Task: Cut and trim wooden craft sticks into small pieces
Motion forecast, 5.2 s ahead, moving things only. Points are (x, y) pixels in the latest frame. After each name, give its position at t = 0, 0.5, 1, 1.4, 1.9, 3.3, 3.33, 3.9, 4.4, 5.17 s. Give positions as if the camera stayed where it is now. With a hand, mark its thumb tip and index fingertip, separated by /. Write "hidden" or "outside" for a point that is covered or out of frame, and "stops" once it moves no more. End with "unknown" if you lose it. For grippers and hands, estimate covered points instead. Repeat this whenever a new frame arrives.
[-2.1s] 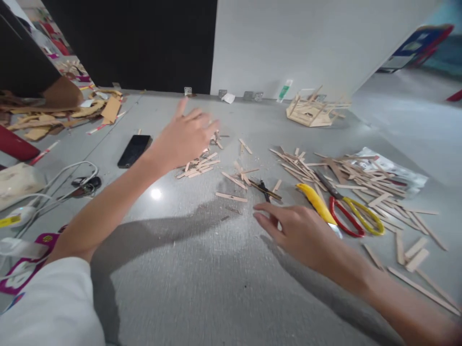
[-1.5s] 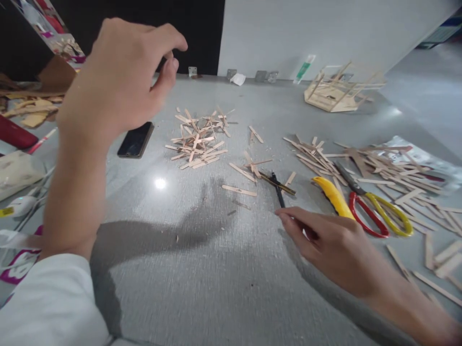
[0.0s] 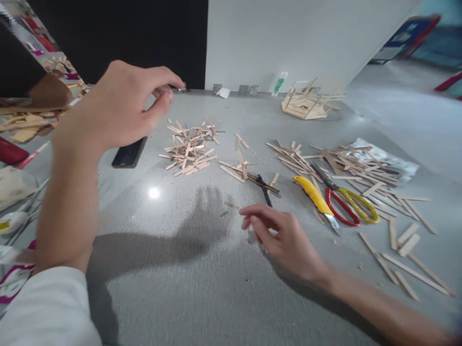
plain wooden craft stick: hidden hidden hidden hidden hidden hidden hidden (274, 187) (257, 231) (255, 228)

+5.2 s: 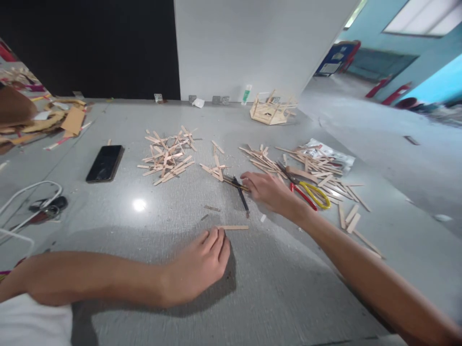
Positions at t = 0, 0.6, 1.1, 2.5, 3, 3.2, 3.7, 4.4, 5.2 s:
black pen: (241, 195) (241, 195) (285, 218) (266, 225) stops
left hand: (217, 256)/(225, 240) (220, 255)/(226, 240) (224, 257)/(228, 239) (227, 259)/(228, 241) (224, 254)/(229, 241) (224, 254)/(229, 242) (224, 256)/(228, 241) (228, 261)/(227, 237) (227, 261)/(227, 237)
right hand: (246, 183)/(240, 182) (254, 184)/(241, 186) (239, 204)/(243, 212) (227, 219)/(241, 234) stops

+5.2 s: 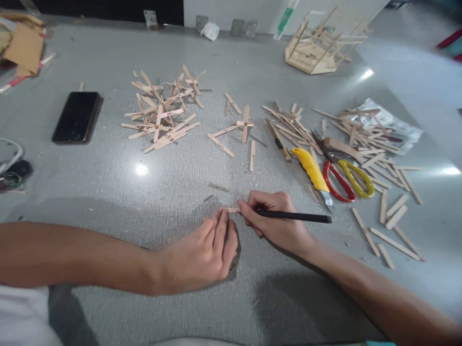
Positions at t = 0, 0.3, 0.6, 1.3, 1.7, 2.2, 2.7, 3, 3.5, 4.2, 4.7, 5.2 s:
black pen: (288, 214) (287, 215) (290, 214) (290, 215) (304, 199) (317, 194) (315, 196) (316, 198) (285, 222) stops
plain wooden craft stick: (237, 210) (237, 210) (238, 209) (238, 209) (239, 209) (242, 228) (243, 227) (240, 216) (233, 215) stops
left hand: (230, 249)/(233, 223) (230, 248)/(234, 222) (231, 249)/(233, 223) (230, 248)/(233, 222) (233, 249)/(234, 224) (237, 269)/(237, 255) (203, 223)/(214, 232) (213, 215)/(216, 220) (229, 248)/(233, 228) (230, 251)/(229, 231) (229, 248)/(227, 232) (228, 243)/(225, 229)
right hand: (237, 203)/(254, 223) (238, 203)/(257, 224) (239, 203)/(254, 222) (240, 202)/(254, 223) (248, 193)/(265, 214) (264, 178)/(278, 199) (260, 178)/(274, 200) (259, 182)/(275, 202) (234, 211)/(250, 228) stops

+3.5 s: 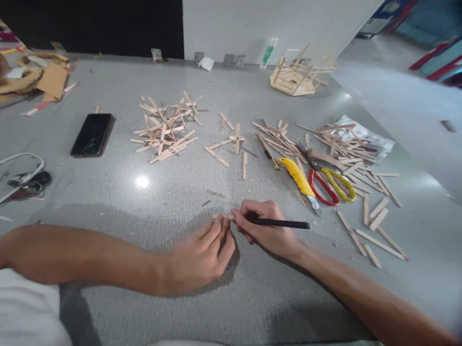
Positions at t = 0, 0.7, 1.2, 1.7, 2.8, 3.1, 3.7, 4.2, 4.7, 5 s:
black pen: (274, 222) (274, 221) (274, 221) (274, 221) (275, 218) (276, 218) (274, 218) (288, 199) (289, 211) (279, 214)
left hand: (226, 248)/(229, 230) (227, 251)/(226, 233) (226, 249)/(224, 234) (225, 244)/(223, 232) (224, 244)/(222, 233) (224, 244)/(222, 233) (224, 246)/(222, 233) (233, 260)/(223, 252) (230, 253)/(228, 238) (231, 253)/(230, 229)
right hand: (230, 214)/(244, 229) (229, 213)/(244, 229) (229, 212)/(244, 229) (230, 211)/(243, 229) (232, 210)/(247, 229) (232, 209)/(247, 229) (231, 212)/(248, 230) (247, 193)/(263, 212) (238, 205)/(256, 221) (234, 211)/(249, 225)

